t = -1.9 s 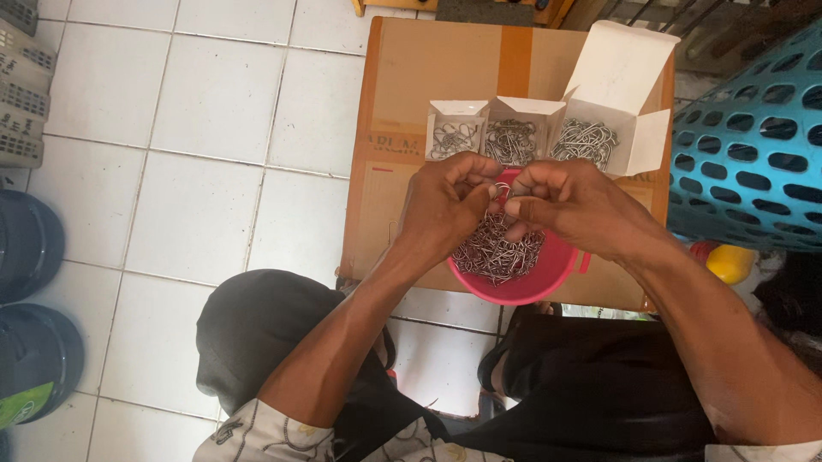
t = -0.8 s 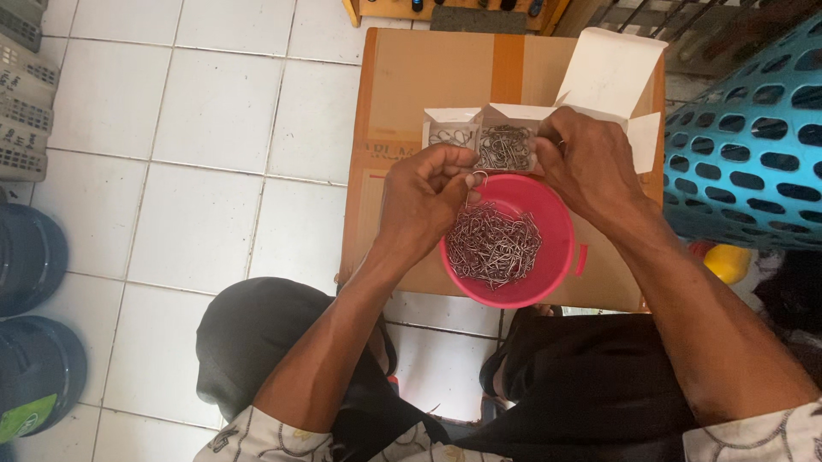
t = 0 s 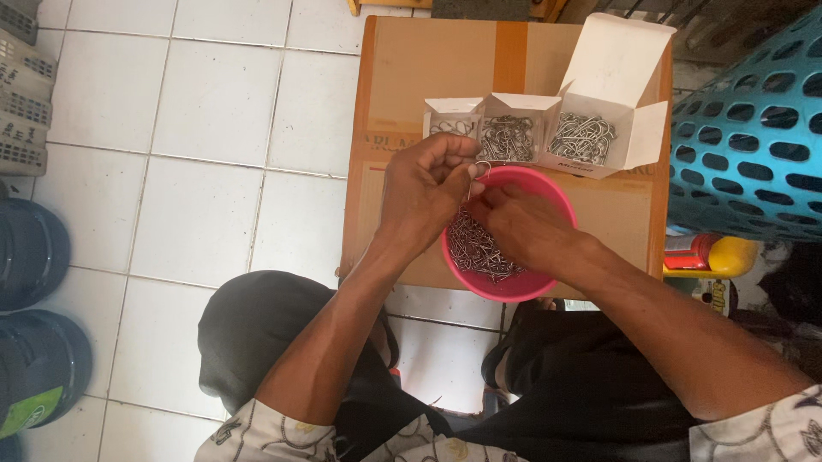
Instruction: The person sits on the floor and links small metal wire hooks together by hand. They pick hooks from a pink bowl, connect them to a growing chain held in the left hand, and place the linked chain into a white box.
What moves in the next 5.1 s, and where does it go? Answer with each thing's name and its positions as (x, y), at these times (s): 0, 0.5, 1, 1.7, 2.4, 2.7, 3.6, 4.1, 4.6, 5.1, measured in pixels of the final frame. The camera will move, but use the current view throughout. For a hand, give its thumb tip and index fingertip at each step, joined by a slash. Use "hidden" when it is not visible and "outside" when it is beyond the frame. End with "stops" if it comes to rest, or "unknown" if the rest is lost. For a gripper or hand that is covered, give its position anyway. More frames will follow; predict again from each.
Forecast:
metal wire hook: (477, 173) (477, 174) (479, 176) (479, 175) (479, 178) (479, 176) (493, 193) (495, 196) (495, 196) (487, 185)
metal wire hook: hidden hidden hidden hidden hidden (501, 211) (505, 198) (507, 201) (506, 201) (521, 183)
left hand: (471, 171)/(479, 149) (469, 173)/(477, 149) (471, 173)/(479, 150) (471, 174)/(481, 152) (471, 175)/(480, 153) (471, 173)/(479, 150) (488, 190)/(499, 171) (489, 192)/(504, 177) (489, 193)/(504, 176) (483, 177)/(495, 166)
right hand: (499, 223)/(479, 212) (504, 227)/(500, 231) (513, 248)/(518, 251) (502, 243)/(502, 241) (499, 220)/(504, 224) (513, 208)/(507, 216) (517, 188)/(507, 195) (516, 191)/(506, 198) (517, 190)/(507, 199) (529, 165)/(528, 183)

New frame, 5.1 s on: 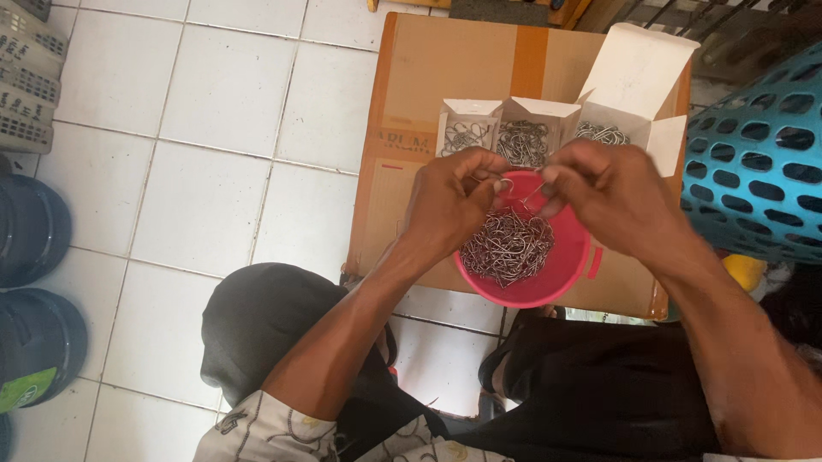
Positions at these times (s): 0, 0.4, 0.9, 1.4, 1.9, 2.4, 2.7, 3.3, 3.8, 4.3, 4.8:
metal wire hook: (501, 189) (489, 176) (486, 173) (484, 172) (492, 185) (497, 191) (498, 192) (487, 183) (481, 173) stops
metal wire hook: (536, 189) (558, 146) (549, 136) (549, 132) (510, 197) (510, 198) (509, 199) hidden hidden hidden hidden
left hand: (497, 181)/(510, 170) (482, 170)/(495, 157) (480, 170)/(489, 149) (479, 168)/(488, 147) (488, 179)/(498, 167) (489, 187)/(504, 176) (491, 185)/(505, 178) (482, 178)/(495, 157) (476, 171)/(486, 148) stops
right hand: (546, 171)/(543, 189) (563, 145)/(562, 147) (553, 134)/(553, 134) (556, 131)/(553, 131) (515, 183)/(531, 209) (515, 182)/(526, 209) (512, 185)/(523, 210) (559, 133)/(565, 142) (535, 205)/(515, 206) (505, 218)/(509, 224) (506, 223)/(506, 226)

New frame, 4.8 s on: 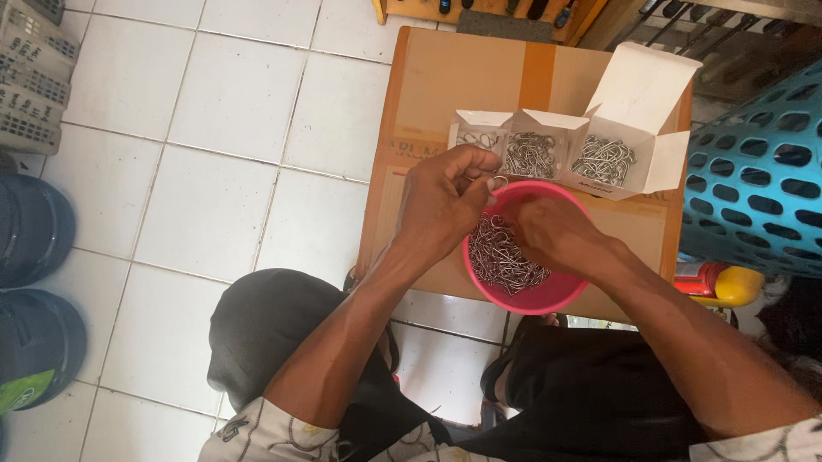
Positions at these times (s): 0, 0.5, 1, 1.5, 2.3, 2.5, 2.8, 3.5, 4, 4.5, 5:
metal wire hook: (495, 187) (502, 192) (517, 198) (516, 198) (506, 193) (502, 187) (502, 187) (499, 187) (495, 186) (506, 205) (510, 217)
metal wire hook: hidden (527, 204) (523, 198) (523, 198) (534, 191) (552, 184) hidden hidden hidden hidden hidden
left hand: (488, 181)/(500, 161) (497, 186)/(500, 165) (514, 196)/(517, 180) (515, 196)/(516, 178) (504, 192)/(508, 174) (501, 185)/(502, 168) (500, 186)/(500, 168) (496, 186)/(498, 168) (491, 187)/(495, 170) (505, 203)/(512, 188) (511, 216)/(516, 202)
right hand: (514, 232)/(514, 235) (542, 223)/(541, 223) (532, 217)/(534, 219) (528, 220)/(524, 221) (539, 210)/(531, 212) (565, 195)/(564, 201) (568, 170)/(566, 176) (525, 232)/(524, 227) (522, 231)/(520, 230) (542, 209)/(531, 200) (536, 211)/(525, 203)

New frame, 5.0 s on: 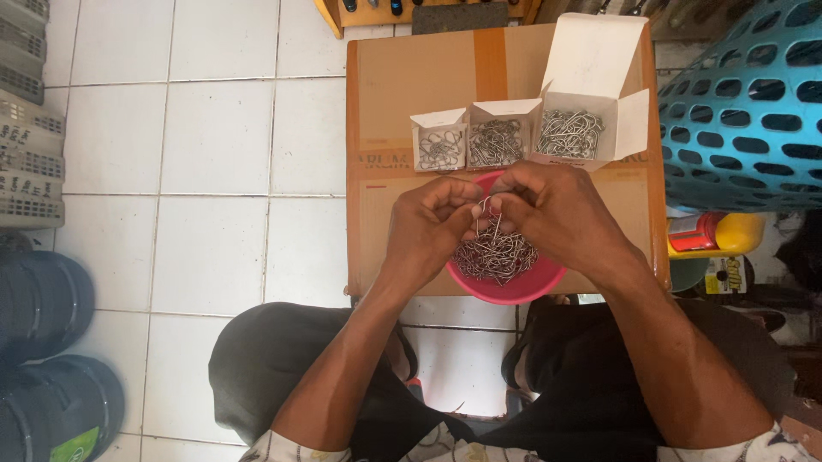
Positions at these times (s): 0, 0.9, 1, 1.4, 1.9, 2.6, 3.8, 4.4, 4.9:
metal wire hook: (479, 212) (476, 212) (476, 213) (472, 211) (467, 204) (464, 204) (475, 216) (482, 223) (439, 191)
metal wire hook: (495, 217) (634, 132) (620, 126) hidden hidden hidden hidden hidden hidden
metal wire hook: hidden hidden hidden hidden hidden hidden (502, 222) (491, 225) (501, 187)
left hand: (479, 211)/(483, 196) (474, 208)/(478, 201) (475, 207)/(479, 199) (466, 204)/(474, 198) (464, 201)/(470, 185) (461, 199)/(468, 181) (476, 212)/(482, 197) (480, 220)/(487, 202) (436, 184)/(440, 162)
right hand: (500, 203)/(489, 196) (615, 128)/(612, 130) (629, 116)/(628, 128) (612, 114)/(617, 122) (513, 219)/(496, 218) (488, 236)/(488, 240) (519, 217)/(499, 226) (505, 220)/(494, 209) (508, 191)/(503, 183)

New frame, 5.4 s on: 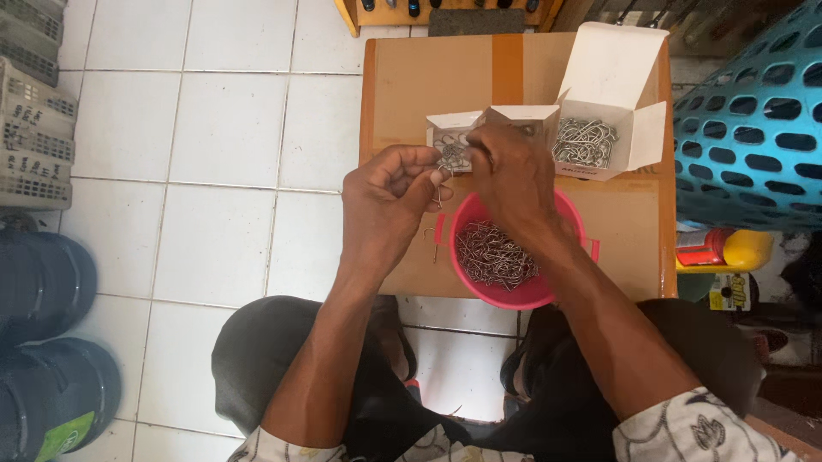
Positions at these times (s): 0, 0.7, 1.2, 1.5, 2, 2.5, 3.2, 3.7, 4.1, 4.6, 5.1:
pink plastic bowl: (516, 243) (516, 243) (510, 246) (519, 263) (514, 257) (514, 257) (514, 257) (514, 257) (514, 257) (524, 253) (510, 234)
metal wire hook: (439, 182) (434, 175) (414, 174) (420, 174) (420, 171) (418, 170) (417, 167) (413, 167) (414, 167) (416, 170) (422, 172)
left hand: (438, 180)/(441, 159) (430, 172)/(432, 152) (412, 171)/(417, 149) (416, 171)/(418, 149) (414, 170)/(419, 149) (414, 168)/(416, 147) (411, 168)/(416, 146) (407, 164)/(411, 144) (408, 161)/(413, 146) (409, 164)/(414, 151) (418, 172)/(420, 152)
right hand: (471, 146)/(465, 141) (495, 188)/(477, 192) (452, 195)/(468, 211) (459, 217)/(482, 227) (434, 190)/(445, 193) (417, 196)/(427, 196) (430, 194)/(439, 198) (426, 201)/(436, 182) (476, 162)/(495, 166) (539, 198)/(551, 205) (518, 169)/(539, 191)

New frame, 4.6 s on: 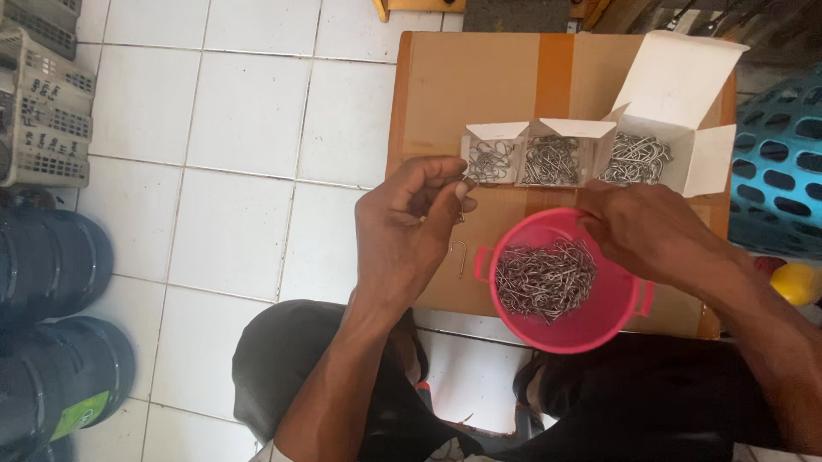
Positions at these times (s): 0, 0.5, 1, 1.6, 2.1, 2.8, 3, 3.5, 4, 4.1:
pink plastic bowl: (565, 280) (551, 258) stops
metal wire hook: (462, 193) (470, 195) (482, 199) (498, 209) (508, 212) (501, 211) (506, 213) (523, 223) (487, 191) (475, 185)
metal wire hook: hidden hidden hidden hidden hidden (530, 229) (550, 234) (559, 236) (564, 171) (548, 156)
left hand: (456, 187)/(462, 171) (465, 195)/(468, 174) (477, 197)/(483, 175) (492, 205)/(497, 183) (505, 207)/(511, 187) (500, 205)/(506, 185) (506, 208)/(512, 189) (525, 220)/(531, 204) (487, 186)/(491, 165) (473, 183)/(475, 161)
right hand: (584, 218)/(595, 226) (564, 187)/(585, 212) (570, 258)/(560, 254) (566, 266)/(553, 262) (532, 243)/(520, 240) (550, 232)/(534, 239) (572, 237)/(554, 236) (569, 236)/(558, 240) (569, 168)/(562, 165) (554, 156)/(547, 154)

